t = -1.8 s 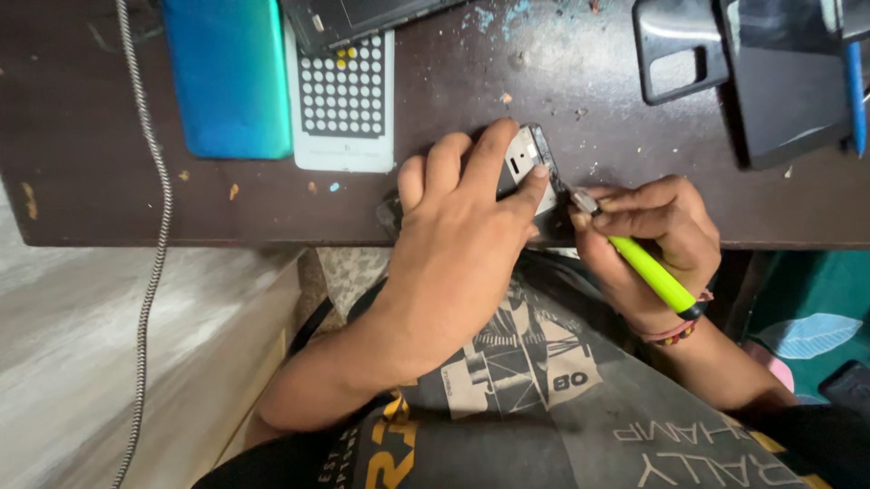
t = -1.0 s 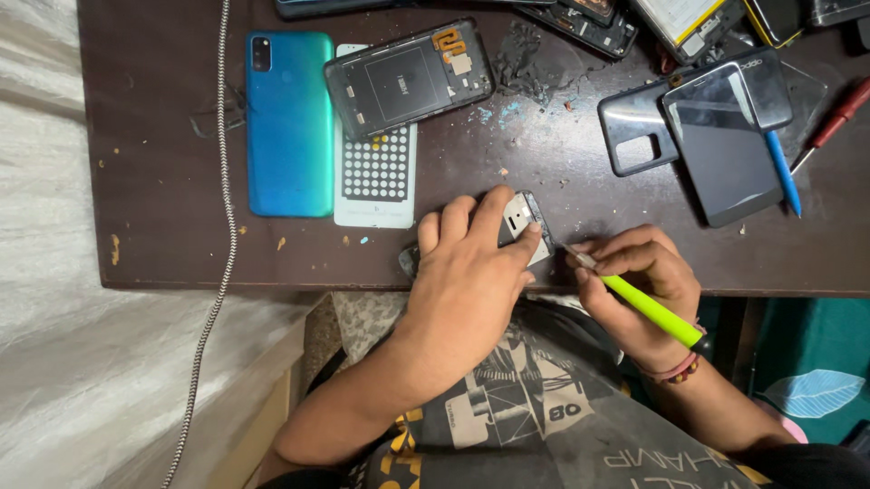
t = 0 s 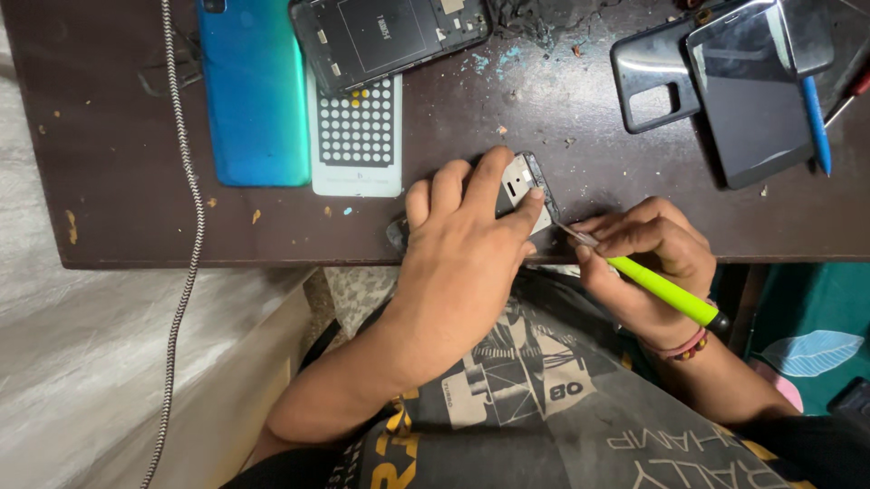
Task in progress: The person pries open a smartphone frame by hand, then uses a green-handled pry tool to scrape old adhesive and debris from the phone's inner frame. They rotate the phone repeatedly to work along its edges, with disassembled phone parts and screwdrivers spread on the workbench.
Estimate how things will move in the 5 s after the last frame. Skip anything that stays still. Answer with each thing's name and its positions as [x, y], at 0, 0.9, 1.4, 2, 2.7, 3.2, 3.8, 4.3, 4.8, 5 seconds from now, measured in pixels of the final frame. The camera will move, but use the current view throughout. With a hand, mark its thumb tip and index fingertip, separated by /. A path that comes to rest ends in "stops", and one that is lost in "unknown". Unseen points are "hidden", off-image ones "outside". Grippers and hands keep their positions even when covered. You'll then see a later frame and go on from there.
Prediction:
green-handled pry tool: [648, 280] [635, 293] [651, 285] [648, 289] [633, 289] [628, 281] [616, 276] [656, 264] [593, 255] [596, 251]
right hand: [582, 247]/[608, 250] [574, 250]/[603, 255] [582, 249]/[610, 253] [581, 248]/[613, 254] [573, 251]/[599, 254] [570, 243]/[594, 244] [562, 240]/[583, 235] [600, 226]/[618, 223] [552, 217]/[561, 198] [554, 213]/[564, 203]

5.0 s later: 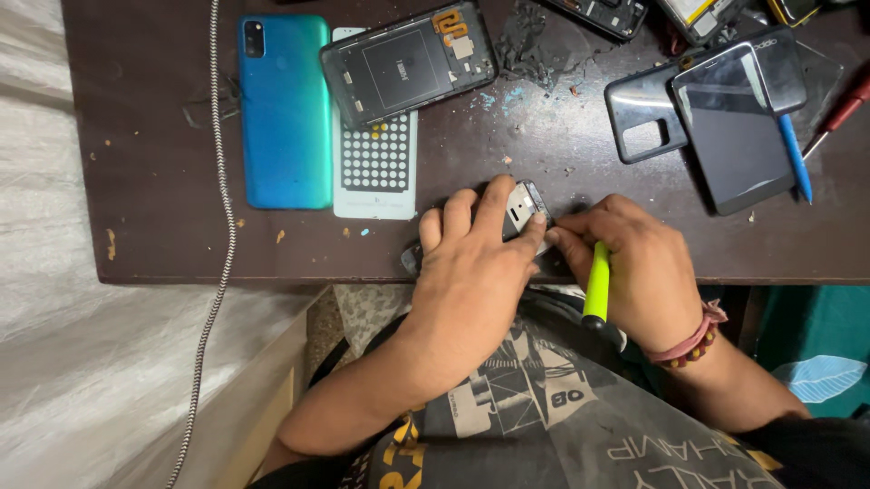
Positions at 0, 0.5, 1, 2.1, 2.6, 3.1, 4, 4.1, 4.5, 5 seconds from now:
green-handled pry tool: [598, 274] [587, 275] [619, 274] [599, 257] [604, 265] [603, 253] [617, 258] [604, 245] [643, 257] [570, 289]
left hand: [528, 270]/[543, 219] [528, 265]/[543, 215] [533, 268]/[545, 221] [528, 269]/[523, 224] stops
right hand: [557, 238]/[566, 228] [565, 238]/[573, 230] [585, 235]/[596, 229] [552, 221]/[564, 215] [552, 224]/[565, 215] [548, 225]/[562, 213] [549, 234]/[561, 207] [547, 220]/[561, 204] [571, 205]/[569, 195] [548, 223]/[552, 216]

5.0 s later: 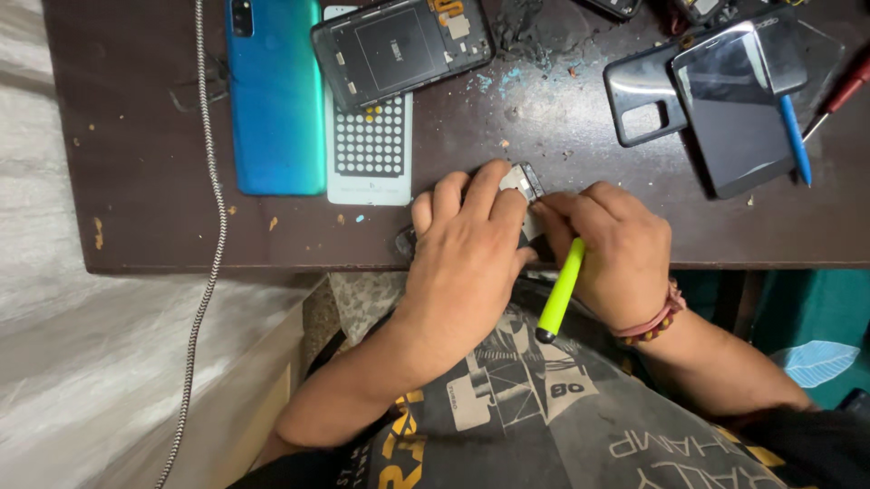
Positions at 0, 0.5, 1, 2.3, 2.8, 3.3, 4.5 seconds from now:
green-handled pry tool: [567, 276] [577, 261] [622, 263] [558, 274] [557, 261] [703, 263] [632, 249]
left hand: [526, 258]/[520, 207] [530, 257]/[521, 210] [531, 255]/[521, 207] [522, 256]/[518, 211] [528, 255]/[522, 212] [529, 259]/[522, 205] [534, 263]/[534, 183]
right hand: [545, 210]/[550, 203] [560, 195]/[571, 188] [580, 196]/[595, 192] [547, 211]/[547, 196] [549, 213]/[558, 200] [614, 193]/[628, 191] [567, 223]/[589, 214]

